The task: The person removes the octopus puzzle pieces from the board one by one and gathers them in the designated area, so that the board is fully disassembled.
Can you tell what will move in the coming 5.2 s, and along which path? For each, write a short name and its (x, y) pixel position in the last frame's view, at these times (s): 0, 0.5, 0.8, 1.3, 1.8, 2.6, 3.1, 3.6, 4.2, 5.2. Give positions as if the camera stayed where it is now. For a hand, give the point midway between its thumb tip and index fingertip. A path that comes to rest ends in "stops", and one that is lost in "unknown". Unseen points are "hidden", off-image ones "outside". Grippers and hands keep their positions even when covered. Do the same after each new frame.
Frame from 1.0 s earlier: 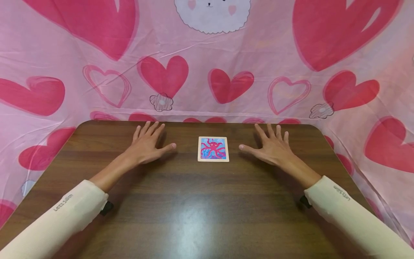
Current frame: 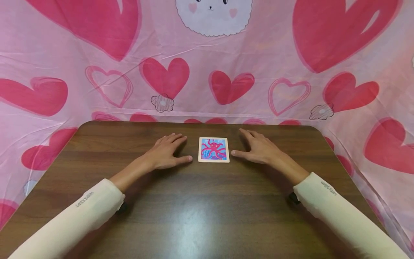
left hand: (188, 148) (196, 147) (199, 148) stops
right hand: (236, 140) (231, 143) (229, 146) (225, 146) (221, 143) (215, 143) (211, 143) stops

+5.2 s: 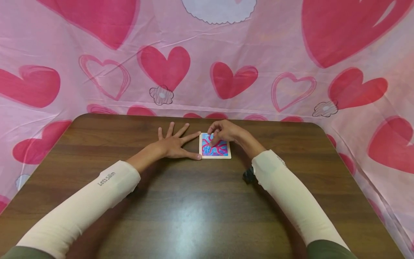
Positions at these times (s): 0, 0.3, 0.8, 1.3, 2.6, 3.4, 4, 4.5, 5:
blue and pink puzzle corner piece: (206, 138) (207, 137) (207, 136) (209, 136) (236, 136) (238, 138) stops
right hand: (209, 140) (209, 140) (209, 137) (211, 135) (238, 133) (240, 135) (240, 135) (235, 132) (223, 134)

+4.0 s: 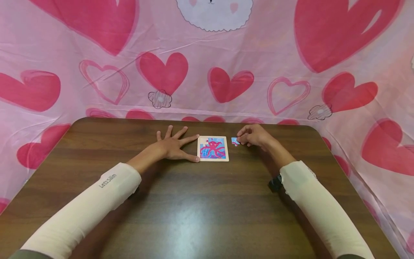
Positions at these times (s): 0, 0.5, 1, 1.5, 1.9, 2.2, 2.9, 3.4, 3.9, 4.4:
right hand: (238, 138) (232, 135) (221, 137) (212, 142) (212, 143) (210, 144) (211, 144) (211, 143) (213, 142) (212, 140)

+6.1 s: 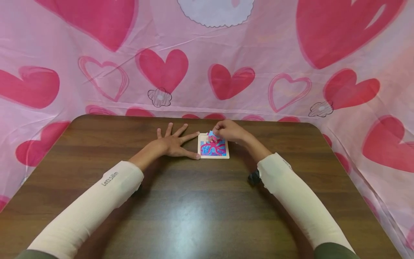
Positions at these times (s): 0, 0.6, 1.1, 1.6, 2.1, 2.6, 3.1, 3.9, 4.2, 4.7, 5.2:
blue and pink puzzle edge piece: (212, 135) (223, 136) (236, 134) (246, 137) (248, 138) (248, 138) (248, 139) (248, 138) (247, 139) (247, 139) hidden
right hand: (214, 134) (225, 133) (239, 132) (248, 134) (251, 135) (251, 135) (251, 136) (251, 135) (250, 133) (235, 133) (222, 138)

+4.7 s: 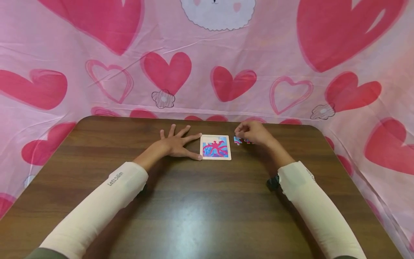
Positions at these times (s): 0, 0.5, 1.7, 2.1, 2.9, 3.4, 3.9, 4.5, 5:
blue and pink puzzle corner piece: (223, 140) (223, 140) (223, 140) (223, 140) (223, 140) (224, 139) (225, 138) (227, 138) (235, 142)
right hand: (237, 134) (224, 139) (221, 142) (222, 142) (222, 146) (223, 145) (222, 144) (224, 140) (234, 141)

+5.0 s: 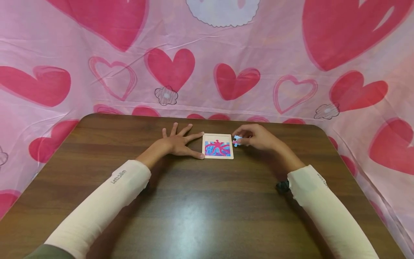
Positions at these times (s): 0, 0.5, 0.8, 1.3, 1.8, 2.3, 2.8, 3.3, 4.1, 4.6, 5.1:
blue and pink puzzle corner piece: (237, 140) (251, 136) (259, 135) (265, 140) stops
right hand: (236, 139) (251, 137) (259, 136) (266, 138) (265, 137) (255, 133) (239, 136) (223, 138) (213, 146) stops

